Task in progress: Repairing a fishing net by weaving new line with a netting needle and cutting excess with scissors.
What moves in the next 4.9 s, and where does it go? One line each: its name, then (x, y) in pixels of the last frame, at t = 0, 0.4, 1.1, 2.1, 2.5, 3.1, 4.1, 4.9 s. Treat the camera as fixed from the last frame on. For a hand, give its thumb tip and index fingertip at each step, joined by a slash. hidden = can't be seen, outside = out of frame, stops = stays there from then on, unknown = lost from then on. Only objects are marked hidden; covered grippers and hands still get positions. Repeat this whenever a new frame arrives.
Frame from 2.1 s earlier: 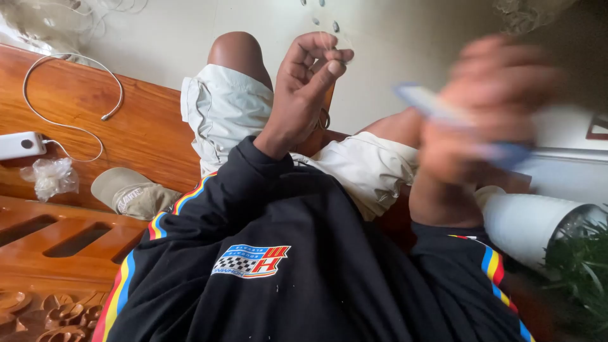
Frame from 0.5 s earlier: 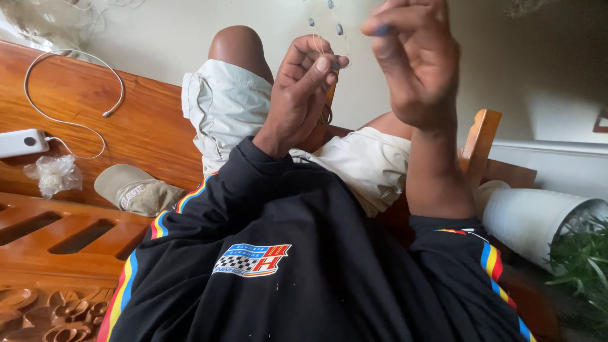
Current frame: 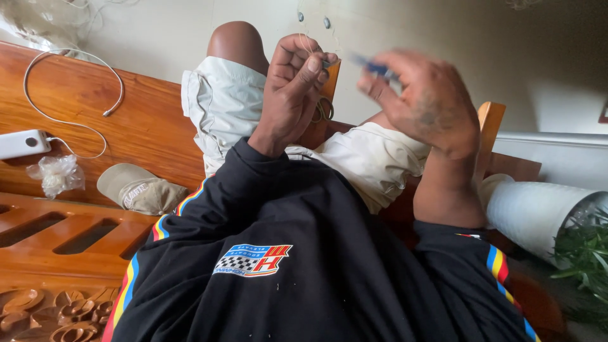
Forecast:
blue netting needle: (377, 68) (399, 26) hidden (401, 46) (352, 100) (370, 76) (337, 73) (414, 94)
fishing net line with lead sinkers: (323, 57) (327, 61) (323, 60) (319, 65) (318, 69) (319, 69) (335, 43) (328, 60)
left hand: (316, 61)/(313, 50) (320, 63)/(317, 53) (317, 61)/(312, 52) (320, 77)/(312, 67) (310, 72)/(306, 64) (318, 85)/(308, 61) (316, 65)/(340, 59) (324, 85)/(316, 60)
right hand: (360, 82)/(371, 73) (371, 32)/(352, 36) (365, 2)/(383, 39) (366, 43)/(346, 39) (356, 105)/(337, 99) (355, 70)/(359, 75) (345, 79)/(337, 54) (409, 99)/(410, 87)

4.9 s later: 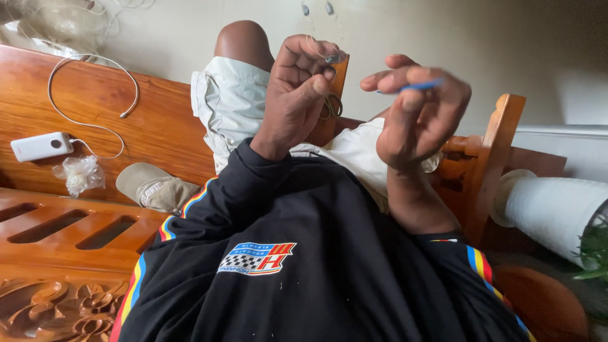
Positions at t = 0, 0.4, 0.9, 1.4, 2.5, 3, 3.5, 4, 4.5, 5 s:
blue netting needle: (416, 86) (367, 80) (363, 127) (406, 150) (335, 58) (351, 31) (533, 138) (343, 124) (316, 62) (318, 60)
fishing net line with lead sinkers: (330, 55) (325, 61) (321, 62) (321, 65) (307, 50) (326, 49) (283, 49) (280, 58) (290, 61) (292, 47)
left hand: (326, 80)/(317, 55) (326, 85)/(314, 61) (320, 78)/(310, 60) (319, 77)/(309, 66) (311, 66)/(301, 55) (335, 72)/(329, 67) (289, 58)/(277, 50) (305, 74)/(273, 53) (311, 93)/(281, 60) (294, 59)/(288, 58)
right hand: (412, 92)/(413, 79) (372, 75)/(366, 71) (340, 126)/(330, 125) (373, 151)/(358, 145) (338, 62)/(334, 59) (348, 38)/(350, 16) (527, 149)/(538, 120) (350, 120)/(335, 117) (320, 67)/(317, 57) (321, 70)/(319, 38)

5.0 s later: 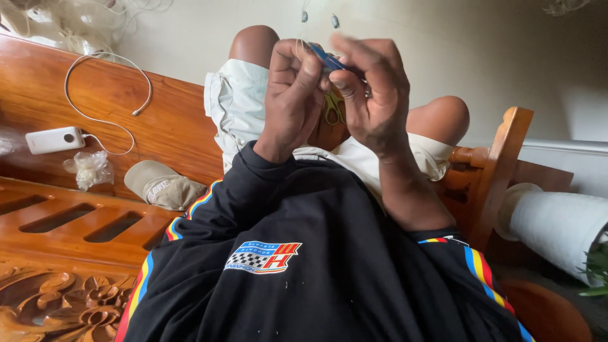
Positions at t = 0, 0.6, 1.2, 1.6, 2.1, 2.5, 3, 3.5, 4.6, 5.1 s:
blue netting needle: (337, 65) (411, 126) (342, 119) (328, 134) (384, 131) (336, 137) (335, 59) (353, 46) (581, 12) (388, 124)
fishing net line with lead sinkers: (312, 51) (309, 58) (295, 66) (301, 73) (304, 73) (301, 74) (294, 62) (300, 57) (314, 59) (315, 63)
left hand: (312, 63)/(307, 62) (307, 67)/(296, 65) (291, 76)/(282, 72) (297, 85)/(287, 82) (302, 87)/(289, 84) (326, 103)/(291, 79) (288, 55)/(279, 67) (295, 47)/(288, 60) (316, 67)/(301, 66) (315, 71)/(301, 69)
right hand: (340, 75)/(339, 43) (401, 129)/(441, 109) (325, 117)/(320, 111) (316, 134)/(313, 125) (360, 123)/(353, 124) (338, 162)/(319, 123) (331, 51)/(335, 58) (332, 40)/(337, 49) (594, 19)/outside (373, 123)/(370, 129)

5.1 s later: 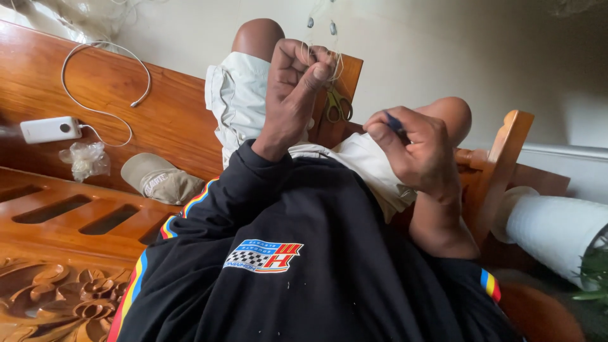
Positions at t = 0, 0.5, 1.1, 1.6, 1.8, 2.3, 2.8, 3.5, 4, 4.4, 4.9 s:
blue netting needle: (394, 123) (370, 151) (397, 95) (379, 98) (373, 88) (357, 72) (358, 70) (368, 216) (327, 251) (405, 57) (372, 46)
fishing net line with lead sinkers: (323, 59) (323, 63) (320, 64) (321, 63) (325, 64) (328, 61) (338, 55) (316, 59) (330, 53) (336, 42) (336, 43)
left hand: (322, 67)/(309, 65) (317, 66)/(306, 69) (309, 70)/(304, 69) (312, 71)/(306, 69) (316, 71)/(311, 68) (324, 75)/(318, 70) (339, 80)/(331, 75) (316, 68)/(305, 63) (345, 69)/(319, 51) (334, 47)/(325, 50) (335, 47)/(326, 51)
right hand: (380, 121)/(375, 128) (357, 147)/(351, 153) (409, 105)/(381, 88) (392, 93)/(380, 79) (383, 84)/(376, 74) (366, 67)/(361, 71) (361, 78)/(370, 46) (362, 216)/(357, 198) (324, 261)/(332, 276) (406, 47)/(387, 59) (372, 39)/(365, 43)

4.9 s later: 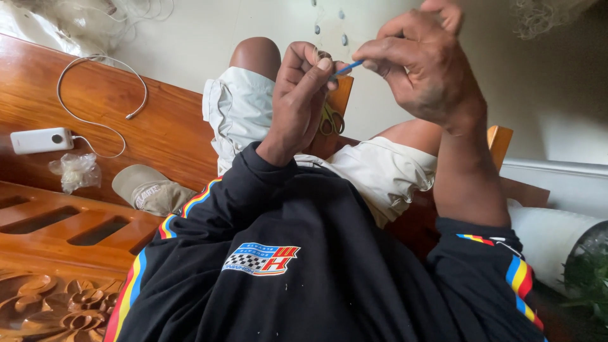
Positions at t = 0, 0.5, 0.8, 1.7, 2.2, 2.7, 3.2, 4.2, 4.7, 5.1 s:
blue netting needle: (361, 63) (477, 137) (379, 125) (346, 151) (350, 159) (347, 164) (360, 156) (354, 76) (358, 65) (362, 62)
fishing net line with lead sinkers: (329, 59) (341, 63) (336, 64) (337, 67) (341, 75) (331, 83) (338, 80) (325, 72) (333, 61) (334, 60)
left hand: (327, 63)/(320, 66) (342, 78)/(335, 63) (339, 77)/(328, 65) (339, 81)/(327, 73) (341, 89)/(331, 82) (330, 96)/(323, 88) (333, 91)/(337, 76) (315, 64)/(309, 73) (324, 59)/(323, 69) (322, 60)/(321, 70)
right hand: (361, 57)/(354, 60) (443, 134)/(442, 119) (359, 125)/(354, 119) (335, 151)/(318, 129) (337, 151)/(325, 135) (331, 158)/(321, 151) (340, 149)/(333, 143) (363, 77)/(358, 69) (365, 64)/(365, 59) (376, 57)/(379, 34)

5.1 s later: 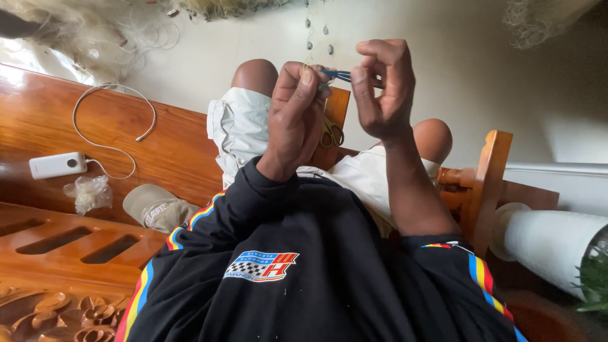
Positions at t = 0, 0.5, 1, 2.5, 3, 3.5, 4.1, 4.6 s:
blue netting needle: (348, 76) (347, 83) (454, 55) (342, 170) (341, 90) (337, 86) (391, 102) (354, 141)
fishing net line with lead sinkers: (321, 76) (325, 79) (324, 73) (316, 99) (311, 96) (316, 93) (323, 91) (323, 87)
left hand: (310, 76)/(310, 85) (314, 77)/(315, 85) (314, 76)/(314, 80) (324, 113)/(310, 108) (301, 90)/(300, 102) (303, 85)/(308, 95) (316, 88)/(319, 92) (334, 94)/(317, 100)
right hand: (360, 71)/(361, 51) (359, 75)/(361, 57) (434, 64)/(442, 48) (326, 170)/(323, 164) (341, 85)/(345, 77) (327, 90)/(333, 69) (388, 112)/(382, 106) (339, 139)/(331, 138)

